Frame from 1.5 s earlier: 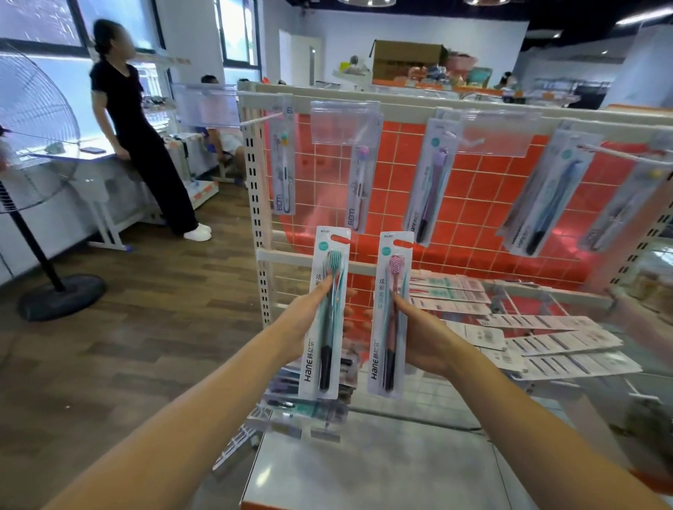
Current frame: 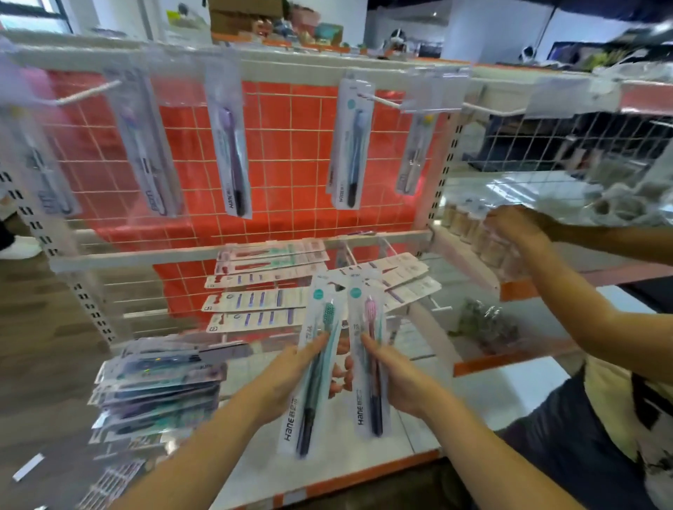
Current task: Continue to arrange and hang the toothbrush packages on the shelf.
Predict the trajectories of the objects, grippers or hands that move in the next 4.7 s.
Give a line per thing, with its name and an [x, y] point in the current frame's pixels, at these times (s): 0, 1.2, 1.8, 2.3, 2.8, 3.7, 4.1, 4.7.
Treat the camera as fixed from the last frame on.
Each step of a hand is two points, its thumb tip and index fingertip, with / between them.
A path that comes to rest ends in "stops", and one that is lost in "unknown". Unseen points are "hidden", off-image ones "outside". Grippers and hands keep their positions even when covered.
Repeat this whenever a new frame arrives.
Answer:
teal Hane toothbrush package: [313, 368] [324, 402] [318, 401] [356, 367] [356, 324] [346, 299] [341, 289] [341, 287]
pink Hane toothbrush package: [369, 358] [374, 390] [363, 392] [394, 392] [405, 391] [395, 376] [402, 361] [413, 341]
left hand: [331, 333]/[342, 353] [332, 384]/[339, 391] [320, 388]/[331, 393] [371, 370]/[370, 371] [370, 330]/[358, 306] unknown
right hand: [357, 338]/[339, 349] [370, 372]/[356, 380] [365, 379]/[350, 391] [391, 389]/[380, 393] [403, 387]/[392, 389] [394, 368]/[381, 364] [401, 350]/[393, 349] [419, 342]/[409, 337]

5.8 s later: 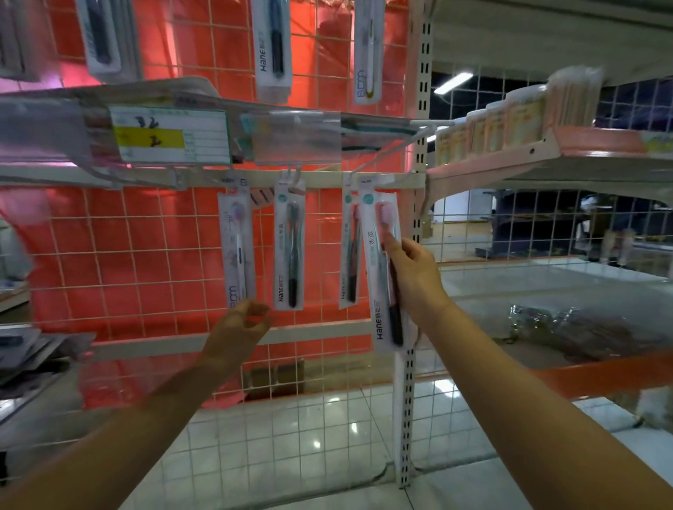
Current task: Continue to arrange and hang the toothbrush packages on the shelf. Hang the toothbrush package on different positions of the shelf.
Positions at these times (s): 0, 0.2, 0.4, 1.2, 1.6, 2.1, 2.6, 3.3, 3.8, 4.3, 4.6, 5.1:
pink Hane toothbrush package: [385, 271] [374, 263] [364, 257] [354, 244] [354, 244] [354, 244] hidden hidden hidden hidden hidden hidden
blue BDM toothbrush package with purple bristles: hidden hidden hidden hidden hidden hidden hidden hidden hidden hidden [286, 172] [282, 189]
left hand: [273, 313]/[274, 308] [266, 324]/[266, 321] [261, 335]/[263, 332] [253, 371]/[258, 374] [272, 414]/[277, 413] [311, 394]/[315, 393] [379, 307]/[374, 320] outside [189, 86]/[187, 103] [214, 118]/[214, 132] [220, 133]/[222, 143] [215, 133]/[219, 144]
right hand: [380, 226]/[373, 254] [367, 221]/[370, 252] [358, 218]/[361, 250] [342, 287]/[359, 296] [321, 405]/[330, 397] [345, 404]/[352, 404] [411, 289]/[411, 306] outside/[296, 20] [294, 115]/[298, 129] [294, 143]/[298, 152] [273, 154]/[294, 174] [289, 175]/[296, 185]

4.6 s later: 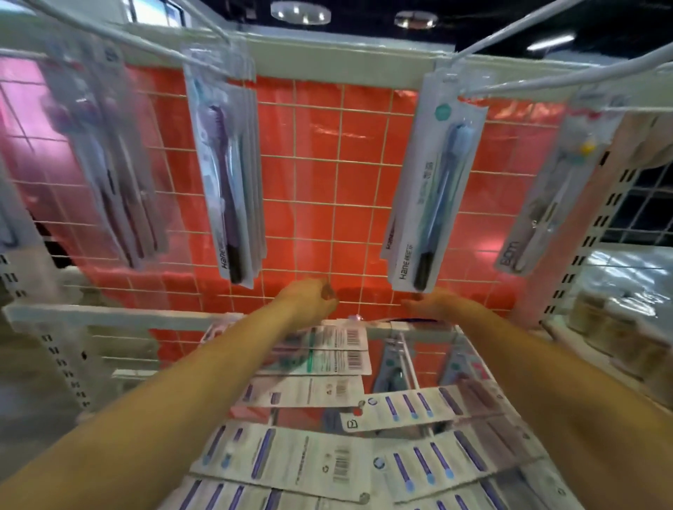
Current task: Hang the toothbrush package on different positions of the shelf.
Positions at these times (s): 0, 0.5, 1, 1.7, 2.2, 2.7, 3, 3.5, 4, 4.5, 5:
blue BDM toothbrush package with purple bristles: [394, 321] [385, 322] [380, 321] [391, 291] [359, 332] [280, 410] [174, 450] [138, 437] [155, 440] outside outside
yellow BDM toothbrush package: [279, 457] [279, 457] [279, 457] [279, 457] [279, 457] [266, 453] [259, 450] [244, 413] [330, 416] outside outside
left hand: [337, 299]/[334, 296] [330, 295]/[330, 294] [330, 299]/[330, 297] [332, 314]/[331, 313] [366, 316]/[379, 331] [279, 372]/[292, 377] [186, 410]/[205, 417] [144, 391]/[177, 394] [174, 392]/[198, 410] [87, 501]/[146, 455] outside
right hand: [385, 308]/[400, 311] [395, 312]/[398, 313] [402, 318]/[404, 324] [417, 296]/[416, 295] [379, 339]/[378, 332] [342, 389]/[342, 385] [266, 475]/[281, 421] [290, 442]/[291, 413] [354, 441]/[329, 436] outside outside

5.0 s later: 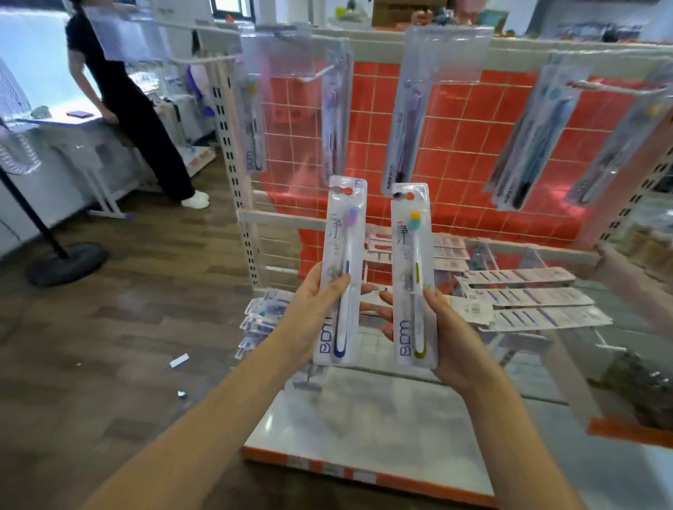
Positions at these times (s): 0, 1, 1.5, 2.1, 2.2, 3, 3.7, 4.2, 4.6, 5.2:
blue BDM toothbrush package with purple bristles: [341, 271] [399, 279] [443, 278] [450, 318] [458, 343] [500, 456] [463, 402] [440, 408] [435, 404] [442, 379]
yellow BDM toothbrush package: [413, 276] [479, 288] [522, 303] [520, 343] [526, 366] [545, 459] [493, 401] [472, 403] [475, 406] [483, 409]
left hand: [349, 277]/[351, 259] [414, 284]/[418, 280] [456, 287]/[461, 283] [464, 327]/[467, 336] [473, 352]/[478, 369] [508, 460]/[512, 472] [470, 404]/[472, 413] [448, 413]/[451, 419] [436, 400]/[448, 416] [445, 383]/[453, 392]
right hand: [423, 287]/[396, 275] [473, 301]/[454, 288] [519, 314]/[502, 296] [510, 358]/[500, 335] [516, 380]/[505, 356] [537, 459]/[524, 445] [488, 402]/[484, 390] [467, 405]/[464, 391] [477, 406]/[468, 391] [489, 409]/[471, 394]

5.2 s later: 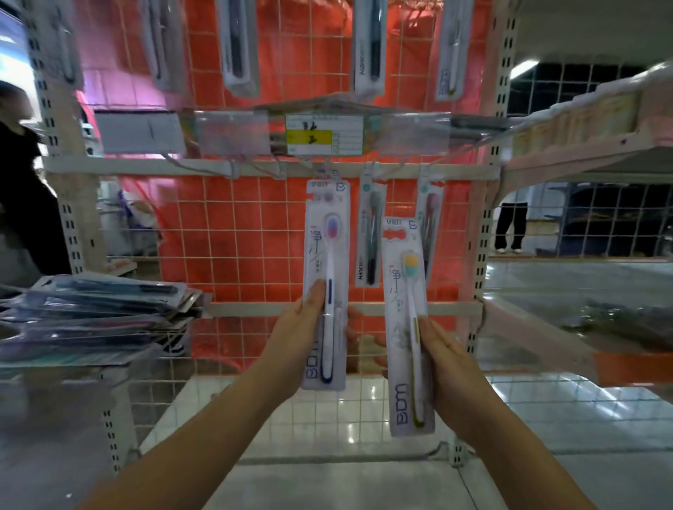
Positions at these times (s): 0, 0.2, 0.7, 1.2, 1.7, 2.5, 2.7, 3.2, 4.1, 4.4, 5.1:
blue BDM toothbrush package with purple bristles: [326, 284] [323, 261] [328, 256] [333, 249] [339, 246] [326, 237] [324, 235] [328, 234] [328, 234] hidden hidden
yellow BDM toothbrush package: [407, 326] [401, 326] [398, 340] [406, 338] [403, 349] [401, 360] [396, 366] [399, 365] [486, 316] [554, 268] outside
left hand: [328, 282]/[353, 312] [326, 259]/[352, 283] [329, 243]/[353, 263] [334, 237]/[354, 260] [339, 231]/[362, 252] [324, 229]/[344, 245] [323, 229]/[340, 248] [323, 252]/[325, 267] [409, 332]/[409, 337] [444, 289]/[443, 302] outside
right hand: [417, 321]/[388, 320] [412, 321]/[382, 320] [407, 331]/[378, 334] [414, 330]/[387, 333] [411, 337]/[381, 337] [412, 352]/[382, 351] [405, 353]/[381, 354] [405, 355]/[388, 354] [496, 326]/[472, 333] [572, 280]/[534, 302] outside

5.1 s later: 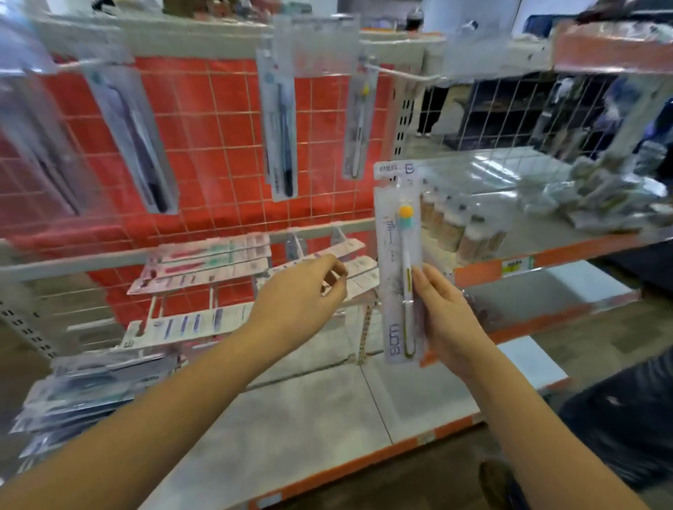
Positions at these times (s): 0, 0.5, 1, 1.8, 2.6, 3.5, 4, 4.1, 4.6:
yellow BDM toothbrush package: [401, 262] [432, 166] [434, 148] [373, 124] [351, 130] stops
yellow BDM toothbrush package: [198, 279] [198, 279] [198, 279] [198, 279] [198, 279] [202, 276] [191, 290] [174, 291] [188, 285]
yellow BDM toothbrush package: [195, 325] [195, 325] [195, 325] [195, 325] [195, 325] [219, 317] [256, 267] [243, 253] [254, 268]
left hand: [344, 272]/[348, 267] [329, 246]/[324, 236] [327, 246]/[324, 241] [269, 270]/[265, 271] [169, 285]/[168, 284] [200, 279]/[205, 290] [188, 270]/[198, 268] [169, 270]/[182, 268] [206, 243]/[201, 260]
right hand: [410, 271]/[391, 272] [425, 187]/[413, 188] [424, 160]/[409, 164] [368, 128]/[360, 135] [241, 262]/[236, 255] [245, 318]/[223, 301] [259, 271]/[245, 262] [251, 255]/[238, 257] [245, 257]/[236, 266]

